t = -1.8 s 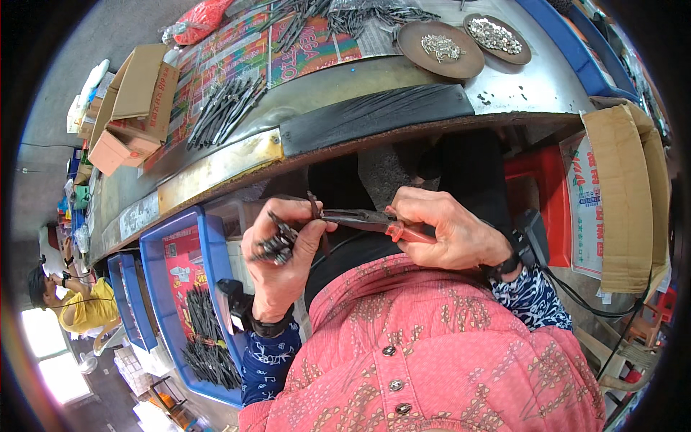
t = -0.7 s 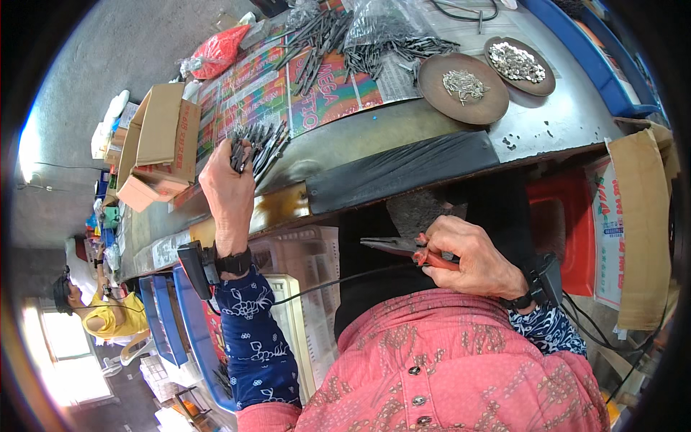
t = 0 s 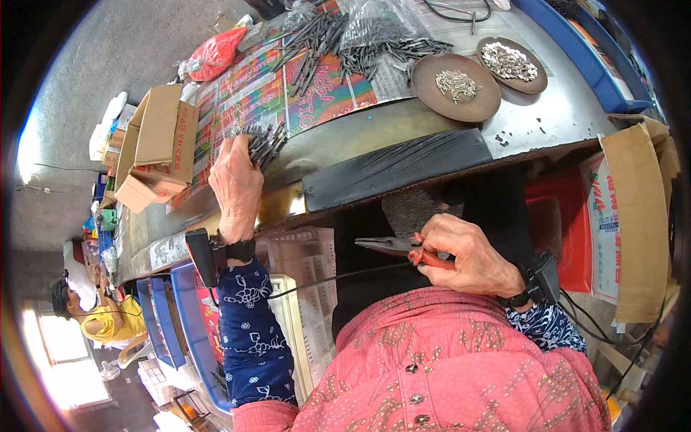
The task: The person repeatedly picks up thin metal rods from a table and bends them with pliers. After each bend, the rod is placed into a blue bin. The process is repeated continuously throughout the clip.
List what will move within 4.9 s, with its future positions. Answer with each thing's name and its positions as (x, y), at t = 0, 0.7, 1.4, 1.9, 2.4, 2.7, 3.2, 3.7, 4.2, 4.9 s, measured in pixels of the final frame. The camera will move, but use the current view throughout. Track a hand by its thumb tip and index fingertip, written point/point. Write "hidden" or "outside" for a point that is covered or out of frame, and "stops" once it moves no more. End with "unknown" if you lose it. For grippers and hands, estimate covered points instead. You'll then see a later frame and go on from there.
red-handled needle-nose pliers: (408, 249) (414, 246) (412, 258) (410, 257) (411, 260) (415, 276) (412, 252) (410, 248) stops
bunch of thin dark rods: (253, 149) (278, 249) (284, 263) (286, 262) (294, 268) (323, 312) (265, 231) (256, 169) (270, 155) (264, 170)
thin dark rod: hidden (335, 255) (338, 277) (338, 277) (347, 282) (359, 270) hidden hidden hidden hidden
left hand: (242, 158)/(246, 139) (326, 242)/(328, 230) (325, 264)/(331, 256) (325, 261)/(331, 254) (341, 269)/(339, 260) (355, 281)/(350, 276) (294, 217)/(294, 215) (274, 166)/(265, 163) (265, 166)/(265, 146) (271, 169)/(265, 165)
right hand: (426, 266)/(429, 254) (429, 257)/(431, 247) (432, 265)/(436, 262) (429, 265)/(433, 262) (426, 271)/(428, 263) (429, 294)/(449, 278) (429, 271)/(434, 260) (428, 265)/(433, 256) stops

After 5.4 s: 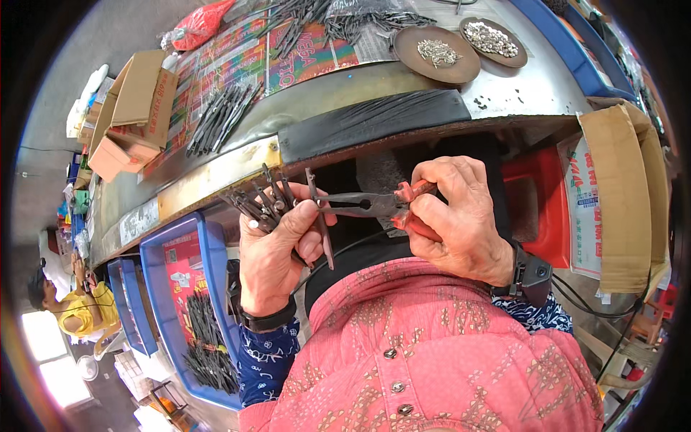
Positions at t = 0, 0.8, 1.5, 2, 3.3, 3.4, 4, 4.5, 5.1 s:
red-handled needle-nose pliers: (390, 205) (392, 231) (388, 213) (377, 217) (389, 203) (389, 204) (389, 200) (389, 196) (394, 192)
bunch of thin dark rods: (263, 202) (296, 261) (187, 262) (186, 303) hidden hidden hidden hidden hidden
thin dark rod: hidden hidden hidden hidden hidden hidden hidden (255, 103) (307, 197)
left hand: (305, 201)/(309, 189) (328, 224)/(320, 215) (199, 246)/(194, 241) (193, 299)/(185, 303) (212, 179)/(204, 169) (216, 169)/(208, 159) (247, 116)/(241, 108) (255, 111)/(249, 110) (297, 181)/(302, 174)
right hand: (415, 216)/(417, 203) (413, 254)/(411, 242) (410, 234)/(408, 221) (398, 236)/(399, 224) (405, 226)/(407, 211) (404, 226)/(407, 211) (405, 221)/(413, 208) (404, 217)/(409, 203) (416, 208)/(425, 198)

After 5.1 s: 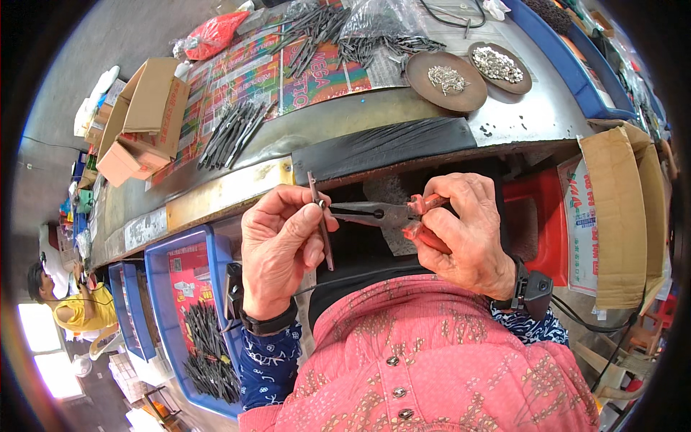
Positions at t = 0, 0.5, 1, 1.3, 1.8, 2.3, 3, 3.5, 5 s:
red-handled needle-nose pliers: (403, 216) (402, 231) (401, 250) (392, 232) (395, 217) (392, 217) (396, 223) (406, 210) (400, 226)
bunch of thin dark rods: hidden hidden hidden hidden hidden hidden hidden (272, 176) (303, 216)
thin dark rod: (321, 219) (325, 247) (338, 235) (332, 213) (247, 134) (269, 120) (280, 124) hidden hidden
thin dark rod: hidden hidden hidden hidden hidden hidden hidden (306, 190) (321, 198)
left hand: (312, 204)/(316, 196) (313, 231)/(318, 226) (336, 240)/(333, 238) (328, 219)/(325, 211) (258, 132)/(251, 126) (264, 126)/(262, 119) (271, 132)/(270, 124) (303, 177)/(304, 166) (318, 203)/(318, 186)
right hand: (422, 232)/(432, 223) (425, 243)/(433, 236) (418, 270)/(418, 261) (405, 256)/(413, 242) (410, 239)/(419, 227) (408, 239)/(413, 225) (411, 241)/(412, 232) (418, 229)/(426, 218) (413, 251)/(420, 236)

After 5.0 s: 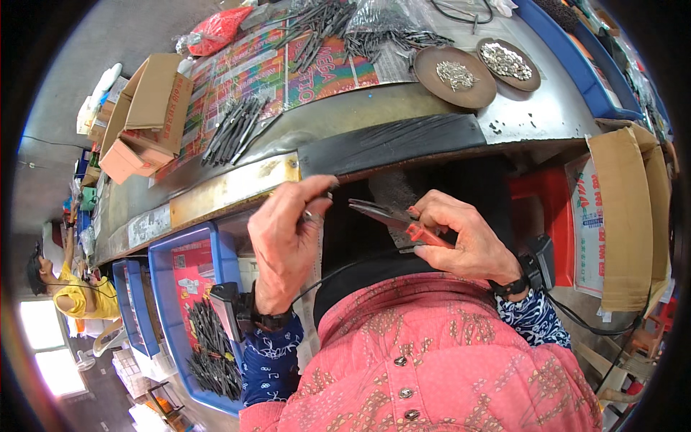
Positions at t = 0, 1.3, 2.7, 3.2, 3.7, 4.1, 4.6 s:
red-handled needle-nose pliers: (407, 224) (405, 209) (409, 224) (408, 242) (404, 216) stops
bunch of thin dark rods: (309, 214) (258, 137) (290, 226) (329, 275) (245, 166) (252, 122) (260, 123)
thin dark rod: hidden hidden (340, 237) (354, 222) hidden hidden hidden
left hand: (324, 201)/(324, 183) (253, 132)/(253, 123) (331, 220)/(333, 214) (348, 236)/(348, 216) (257, 145)/(254, 144) (254, 124)/(248, 110) (257, 125)/(252, 115)
right hand: (420, 250)/(428, 234) (419, 232)/(427, 221) (425, 240)/(429, 229) (422, 269)/(426, 259) (419, 243)/(429, 229) (415, 243)/(423, 228) (416, 240)/(421, 228)

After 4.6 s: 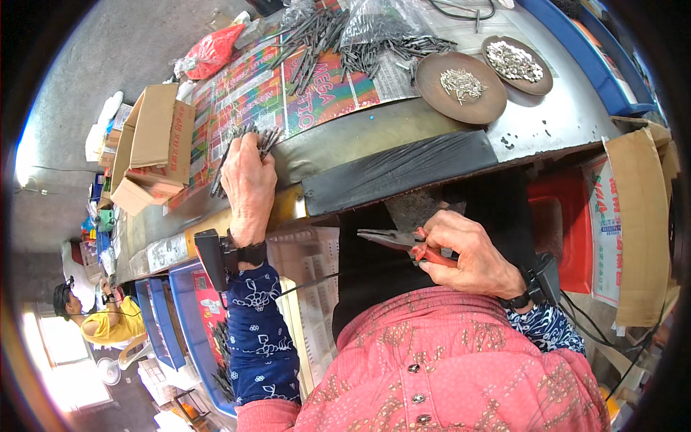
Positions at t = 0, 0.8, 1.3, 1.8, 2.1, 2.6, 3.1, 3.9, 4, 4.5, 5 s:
red-handled needle-nose pliers: (411, 241) (416, 244) (414, 252) (417, 269) (415, 250) (409, 249) (408, 248) (406, 251) (406, 251) (414, 234) (411, 249)
bunch of thin dark rods: (265, 149) (291, 251) (295, 260) (331, 299) (283, 234) (238, 154) (239, 140) (270, 152) (270, 153) (245, 169) (278, 257)
thin dark rod: hidden (341, 263) (343, 274) (358, 261) hidden hidden hidden hidden hidden hidden hidden
left hand: (261, 151)/(255, 141) (323, 243)/(334, 237) (334, 257)/(335, 248) (345, 272)/(354, 254) (290, 222)/(288, 201) (245, 151)/(234, 146) (243, 138)/(230, 132) (263, 158)/(261, 144) (264, 159)/(264, 143) (259, 160)/(244, 156) (321, 251)/(326, 235)
right hand: (428, 263)/(433, 250) (433, 258)/(438, 246) (435, 264)/(437, 258) (430, 296)/(440, 283) (431, 273)/(437, 260) (426, 270)/(436, 258) (425, 268)/(431, 256) (422, 270)/(424, 260) (424, 270)/(424, 260) (429, 257)/(433, 247) (427, 262)/(431, 253)

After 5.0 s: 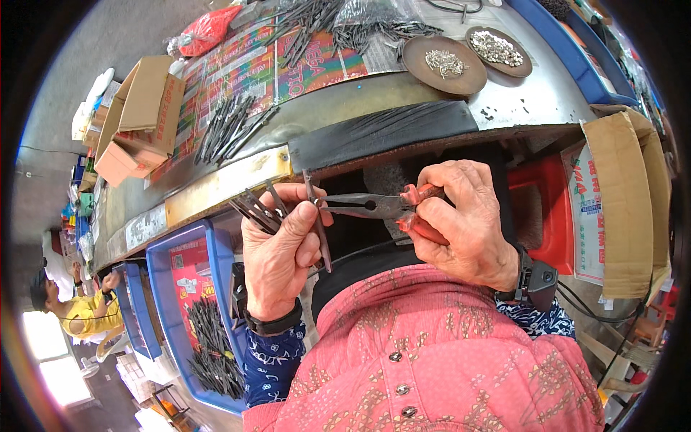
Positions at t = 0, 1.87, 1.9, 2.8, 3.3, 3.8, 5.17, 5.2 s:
bunch of thin dark rods: (261, 210) (235, 139) (236, 139) (241, 126) (252, 201) (261, 221) (233, 164) (233, 161)
thin dark rod: hidden hidden hidden hidden (305, 201) (317, 231) hidden hidden
left hand: (306, 203)/(310, 190) (247, 138)/(239, 132) (247, 137)/(240, 128) (243, 126)/(238, 111) (295, 185)/(300, 179) (302, 215)/(307, 207) (253, 151)/(248, 158) (254, 150)/(249, 155)
right hand: (412, 222)/(416, 209) (407, 233)/(417, 221) (407, 233)/(417, 221) (407, 228)/(414, 218) (411, 214)/(419, 202) (416, 227)/(423, 217) (405, 234)/(409, 226) (405, 234)/(409, 226)

